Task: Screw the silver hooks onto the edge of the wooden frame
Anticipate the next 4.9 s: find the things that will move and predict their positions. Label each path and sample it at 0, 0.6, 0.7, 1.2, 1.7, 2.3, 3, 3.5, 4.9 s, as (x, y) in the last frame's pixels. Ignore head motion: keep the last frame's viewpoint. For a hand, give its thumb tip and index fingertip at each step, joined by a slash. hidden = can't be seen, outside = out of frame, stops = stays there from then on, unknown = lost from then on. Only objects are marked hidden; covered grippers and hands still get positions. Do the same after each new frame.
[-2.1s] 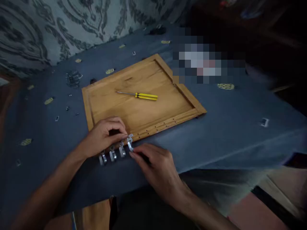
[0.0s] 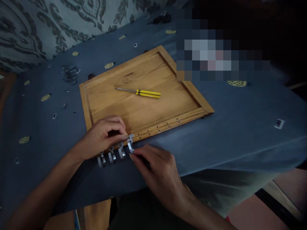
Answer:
right hand: (132, 151)/(130, 159) (133, 151)/(131, 161) (133, 151)/(131, 160) (133, 151)/(132, 162) (134, 151)/(132, 161) (133, 151)/(133, 160) (134, 151)/(133, 163) (141, 146)/(131, 142) (138, 154)/(134, 158)

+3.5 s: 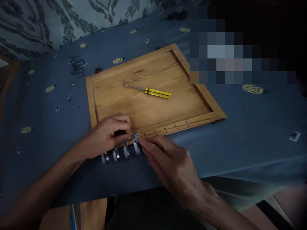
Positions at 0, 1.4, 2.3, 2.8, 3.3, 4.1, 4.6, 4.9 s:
left hand: (134, 134)/(129, 142) (133, 134)/(128, 142) (133, 133)/(129, 142) (133, 133)/(129, 142) (133, 134)/(130, 143) (130, 132)/(129, 140) (123, 133)/(129, 138) (124, 135)/(130, 140)
right hand: (148, 146)/(137, 142) (144, 155)/(139, 158) (140, 154)/(137, 161) (139, 156)/(137, 162) (142, 153)/(139, 152) (144, 150)/(135, 145) (143, 149)/(134, 144) (143, 148)/(133, 143)

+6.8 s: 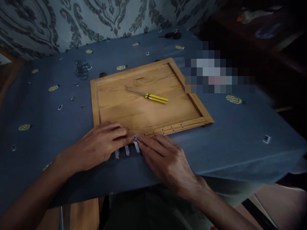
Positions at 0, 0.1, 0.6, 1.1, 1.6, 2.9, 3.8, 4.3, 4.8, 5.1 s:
left hand: (121, 141)/(133, 140) (120, 140)/(133, 140) (118, 139)/(133, 139) (119, 140)/(133, 138) (117, 140)/(134, 139) (113, 130)/(128, 138) (118, 132)/(129, 137) (118, 132)/(130, 140) (135, 152)/(132, 137) (137, 151)/(131, 139)
right hand: (144, 148)/(135, 144) (144, 148)/(136, 144) (148, 146)/(138, 141) (146, 149)/(136, 142) (148, 148)/(135, 141) (151, 146)/(136, 142) (151, 147)/(136, 142) stops

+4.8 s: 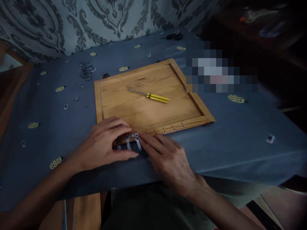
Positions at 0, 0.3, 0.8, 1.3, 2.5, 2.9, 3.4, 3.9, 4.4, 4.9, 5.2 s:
small screw: hidden hidden hidden hidden hidden hidden hidden hidden hidden (123, 99) (139, 120)
left hand: (137, 150)/(133, 135) (138, 149)/(133, 137) (139, 148)/(132, 138) (139, 147)/(133, 141) (140, 147)/(135, 141) (139, 149)/(134, 141) (146, 153)/(138, 138) (151, 154)/(139, 139) (150, 152)/(139, 138) (141, 148)/(134, 141) (139, 147)/(133, 141)
right hand: (151, 146)/(137, 139) (149, 145)/(137, 139) (150, 145)/(137, 139) (150, 145)/(136, 139) (159, 143)/(141, 139) (161, 142)/(143, 138) (131, 112)/(124, 115) (82, 89)/(84, 83) (77, 83)/(81, 78) (114, 95)/(129, 95) (132, 121)/(145, 113)

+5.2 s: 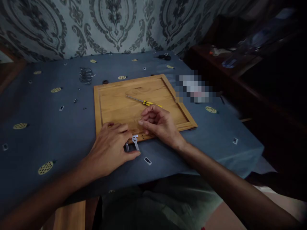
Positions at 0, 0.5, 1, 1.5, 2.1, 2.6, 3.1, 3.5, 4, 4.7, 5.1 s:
small screw: (139, 122) (139, 129) (135, 136) (135, 139) (135, 141) (135, 140) (136, 139) (136, 140) (135, 140) hidden hidden
right hand: (134, 123)/(144, 117) (140, 127)/(140, 128) (138, 133)/(135, 135) (135, 135)/(135, 139) (134, 135)/(136, 141) (134, 138)/(134, 139) (139, 138)/(131, 137) (139, 141)/(136, 142) (138, 139)/(134, 141) (134, 139)/(132, 139) (137, 138)/(132, 139)

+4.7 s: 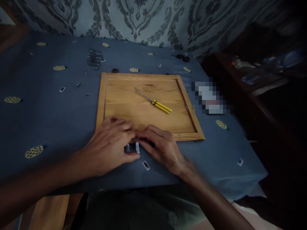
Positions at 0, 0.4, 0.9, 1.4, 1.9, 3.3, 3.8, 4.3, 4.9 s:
yellow-handled screwdriver: (155, 103) (155, 103) (155, 103) (155, 103) (158, 103) hidden hidden hidden (181, 131)
small screw: hidden hidden (136, 138) (135, 140) (135, 140) (135, 140) hidden hidden (146, 134)
right hand: (137, 139)/(134, 138) (139, 139)/(133, 138) (138, 139)/(135, 137) (174, 124)/(170, 123) (167, 109)/(164, 108) unknown

